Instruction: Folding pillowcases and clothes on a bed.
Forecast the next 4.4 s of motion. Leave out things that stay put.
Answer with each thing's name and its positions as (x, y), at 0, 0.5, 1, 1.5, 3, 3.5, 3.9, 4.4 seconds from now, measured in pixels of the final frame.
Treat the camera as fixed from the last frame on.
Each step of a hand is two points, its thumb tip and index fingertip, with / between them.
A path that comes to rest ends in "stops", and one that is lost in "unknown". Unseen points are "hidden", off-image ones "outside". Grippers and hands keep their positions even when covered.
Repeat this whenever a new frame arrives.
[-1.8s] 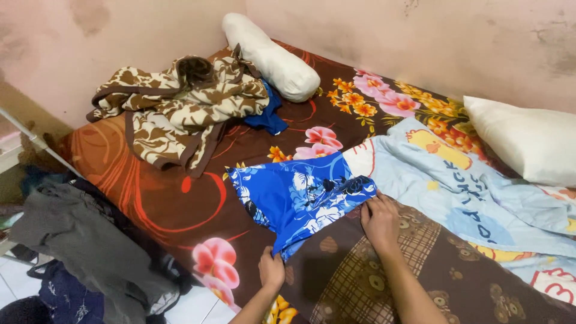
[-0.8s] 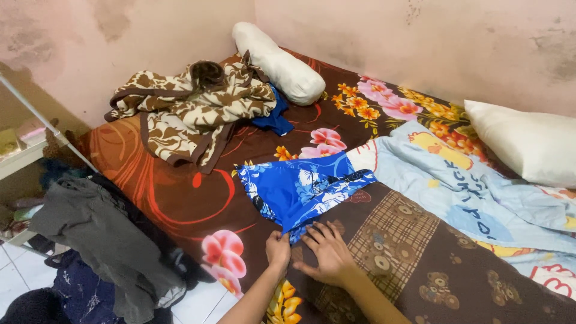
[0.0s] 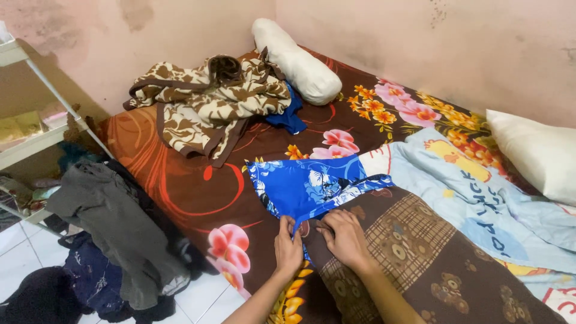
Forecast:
left hand: (298, 230)/(292, 223) (317, 234)/(310, 233) (324, 253)/(317, 256) (321, 261)/(312, 257) (389, 241)/(385, 215) stops
right hand: (320, 229)/(323, 224) (325, 217)/(325, 213) (327, 231)/(328, 228) (325, 239)/(329, 237) (411, 252)/(435, 234) (455, 263)/(488, 259) (421, 256)/(440, 241) (450, 253)/(475, 247)

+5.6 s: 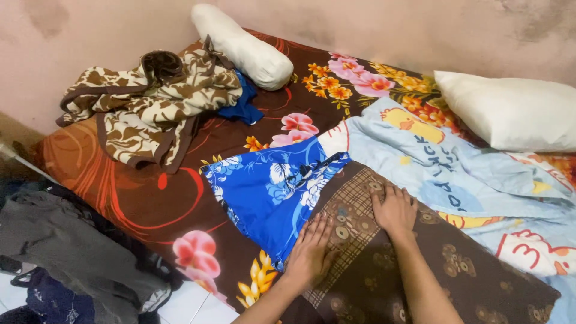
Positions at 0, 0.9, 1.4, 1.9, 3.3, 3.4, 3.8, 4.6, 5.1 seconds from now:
blue floral pillowcase: (272, 190) (272, 190) (272, 190) (272, 190) (266, 188) (264, 189) (265, 189) (265, 172) (260, 176)
brown teddy bear pillow: (409, 261) (409, 261) (409, 261) (409, 261) (409, 261) (409, 261) (397, 270) (423, 256) (419, 264)
left hand: (336, 251)/(329, 218) (328, 254)/(323, 221) (327, 257)/(322, 226) (320, 233)/(320, 213) (328, 179)/(323, 175) (326, 183)/(321, 178) (321, 192)/(315, 187) (316, 162)/(307, 160) (305, 149)/(300, 127)
right hand: (372, 191)/(389, 183) (375, 194)/(380, 192) (376, 197)/(381, 193) (380, 200)/(384, 196) (369, 203)/(373, 201) (366, 196)/(372, 197) (359, 178)/(374, 175) (343, 144)/(363, 148) (330, 154)/(359, 152)

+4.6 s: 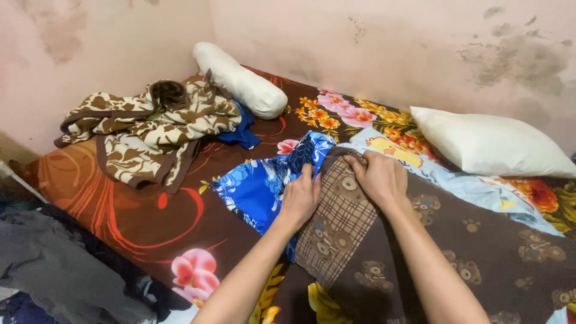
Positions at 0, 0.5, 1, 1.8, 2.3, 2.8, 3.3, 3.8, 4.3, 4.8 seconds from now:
blue floral pillowcase: (270, 185) (267, 188) (266, 189) (269, 187) (273, 191) (271, 196) (274, 194) (279, 199) stops
brown teddy bear pillow: (428, 248) (427, 252) (425, 257) (419, 256) (421, 258) (417, 257) (416, 251) (418, 250) (415, 247) (416, 245)
left hand: (320, 175)/(312, 174) (312, 162)/(308, 142) (316, 156)/(312, 149) (317, 181)/(316, 189) (293, 167)/(285, 165) (283, 184)/(283, 184) (293, 211)/(286, 205) (285, 157)/(283, 153) (305, 150)/(311, 142) (315, 156)/(308, 151)
right hand: (346, 158)/(362, 163) (335, 166)/(359, 165) (320, 179)/(325, 162) (321, 185)/(325, 185) (321, 185)/(329, 177) (319, 187)/(326, 178) (324, 184)/(329, 179) (323, 189)/(326, 177) (321, 188)/(321, 175) (334, 178)/(331, 162)

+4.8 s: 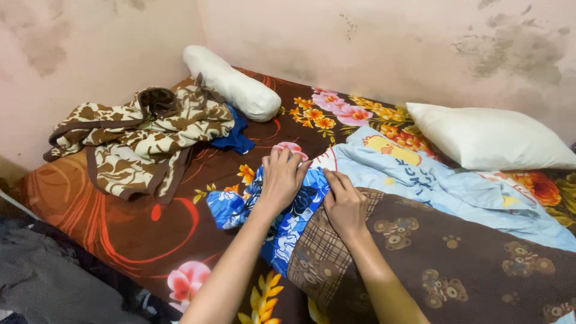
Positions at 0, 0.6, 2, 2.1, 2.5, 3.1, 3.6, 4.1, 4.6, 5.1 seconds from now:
blue floral pillowcase: (275, 213) (275, 212) (269, 200) (266, 201) (266, 200) (280, 200) (283, 210) (284, 223) (280, 222) (281, 208)
brown teddy bear pillow: (420, 256) (422, 254) (426, 257) (424, 259) (420, 264) (422, 255) (419, 255) (421, 269) (417, 278) (414, 275)
left hand: (310, 164)/(302, 160) (310, 164)/(304, 159) (313, 181)/(302, 152) (313, 181)/(304, 157) (321, 179)/(319, 172) (343, 203)/(346, 195) (349, 228)/(349, 203) (299, 162)/(297, 150) (327, 177)/(319, 176) (361, 197)/(353, 197)
right hand: (331, 187)/(327, 170) (335, 189)/(336, 180) (320, 213)/(319, 186) (316, 212)/(318, 192) (311, 216)/(311, 197) (314, 216)/(312, 204) (312, 212)/(308, 196) (298, 216)/(285, 204) (284, 228)/(282, 204) (296, 232)/(297, 212)

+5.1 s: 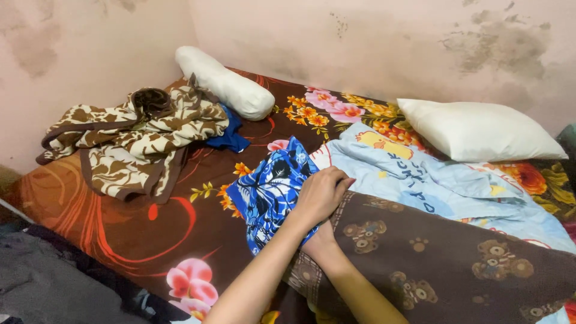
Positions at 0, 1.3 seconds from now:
blue floral pillowcase: (277, 196) (287, 187)
brown teddy bear pillow: (405, 257) (404, 233)
left hand: (353, 182)/(345, 184) (297, 203)/(278, 185)
right hand: (292, 221)/(292, 203) (300, 191)/(299, 180)

